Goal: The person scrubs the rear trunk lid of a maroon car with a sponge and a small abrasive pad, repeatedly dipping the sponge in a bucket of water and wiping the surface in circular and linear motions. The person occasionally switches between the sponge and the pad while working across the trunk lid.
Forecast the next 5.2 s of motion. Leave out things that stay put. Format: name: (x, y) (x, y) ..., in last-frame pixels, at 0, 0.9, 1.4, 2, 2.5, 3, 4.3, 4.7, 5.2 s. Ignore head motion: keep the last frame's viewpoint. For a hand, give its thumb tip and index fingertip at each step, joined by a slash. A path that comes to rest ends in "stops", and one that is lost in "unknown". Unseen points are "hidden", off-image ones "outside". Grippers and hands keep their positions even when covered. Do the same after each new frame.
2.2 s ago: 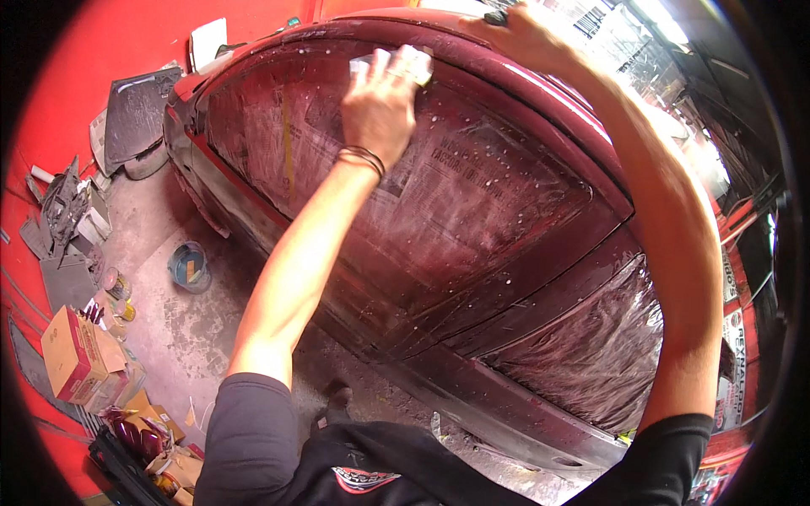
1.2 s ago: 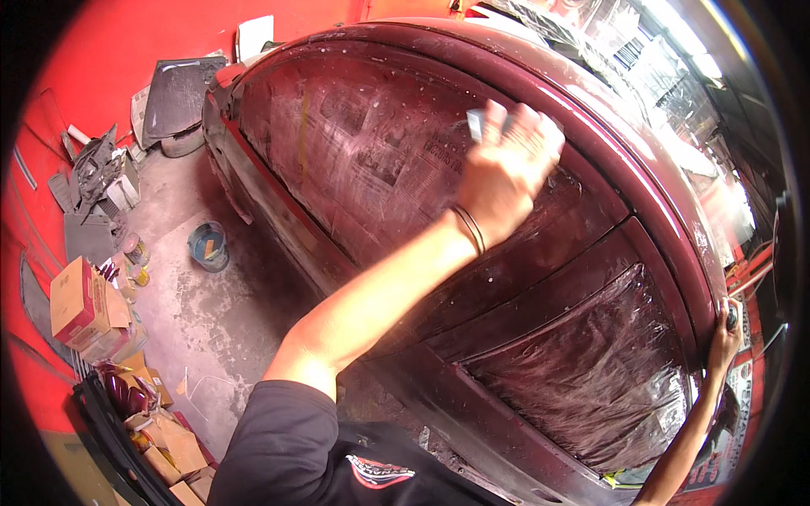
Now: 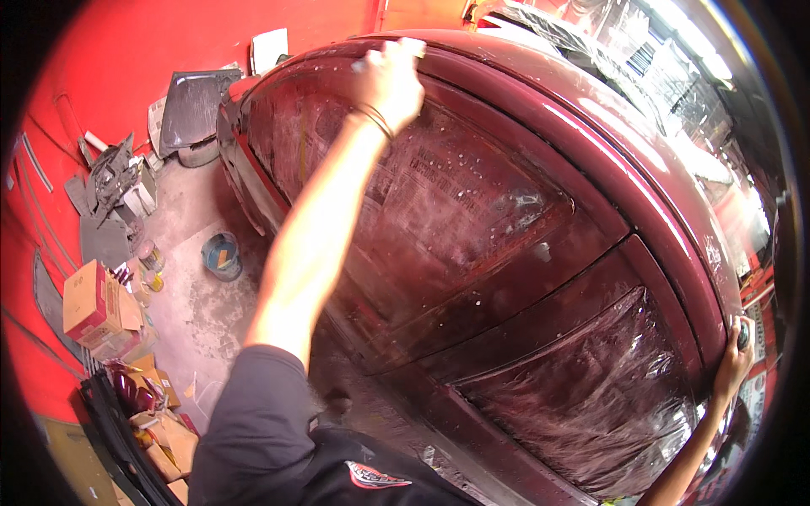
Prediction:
yellow sponge wrapped in grey sandpaper: (390, 58) (463, 77) (473, 80) (349, 52) (329, 62) (290, 70) (249, 106) (261, 102) (251, 109)
small dark green abrasive pad: (743, 336) (741, 326) (738, 320) (698, 253) (728, 289) hidden (505, 49) (510, 55) (510, 45)
left hand: (404, 59)/(413, 51) (469, 87)/(481, 71) (483, 89)/(498, 76) (363, 54)/(374, 42) (340, 70)/(352, 55) (300, 74)/(311, 62) (254, 107)/(259, 101) (262, 106)/(267, 93) (260, 112)/(265, 102)
right hand: (740, 323)/(739, 320) (738, 312)/(741, 312) (735, 305)/(735, 309) (694, 227)/(698, 232) (721, 277)/(724, 264) (723, 191)/(725, 192) (486, 45)/(513, 52) stops

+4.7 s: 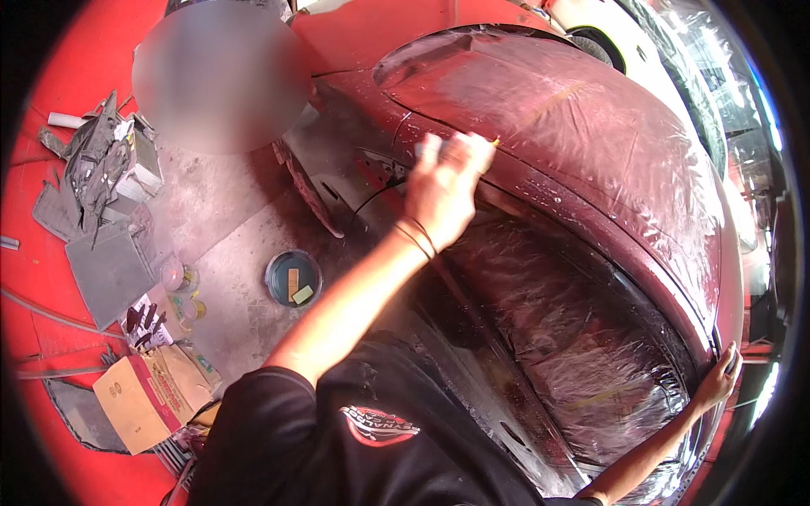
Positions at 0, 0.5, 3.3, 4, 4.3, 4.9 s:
yellow sponge wrapped in grey sandpaper: (451, 152) (395, 131) (415, 138) (447, 147) (557, 200) (687, 306)
left hand: (455, 163)/(469, 137) (425, 150)/(431, 124) (417, 160)/(436, 126) (455, 166)/(474, 139) (557, 228)/(591, 214) (680, 331)/(700, 324)

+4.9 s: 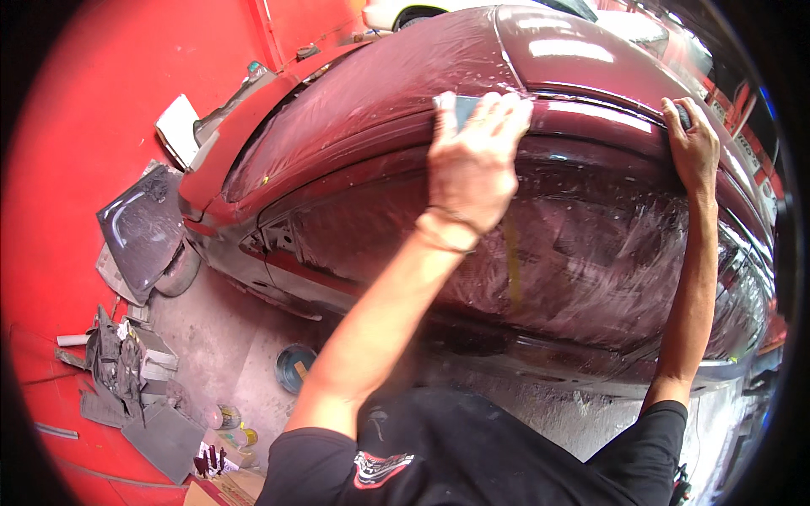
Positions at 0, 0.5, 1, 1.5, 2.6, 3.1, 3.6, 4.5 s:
yellow sponge wrapped in grey sandpaper: (476, 113) (569, 124) (400, 142) (287, 197) (260, 223) (268, 234) (260, 233) (261, 231)
left hand: (504, 136)/(525, 105) (595, 147)/(613, 122) (428, 144)/(425, 117) (302, 201)/(288, 170) (274, 222)/(252, 210) (286, 227)/(260, 223) (276, 229)/(253, 222) (274, 225)/(253, 218)
right hand: (666, 101)/(673, 100) (660, 101)/(669, 92) (638, 102)/(642, 94) (677, 104)/(678, 90) (699, 110)/(700, 105) stops

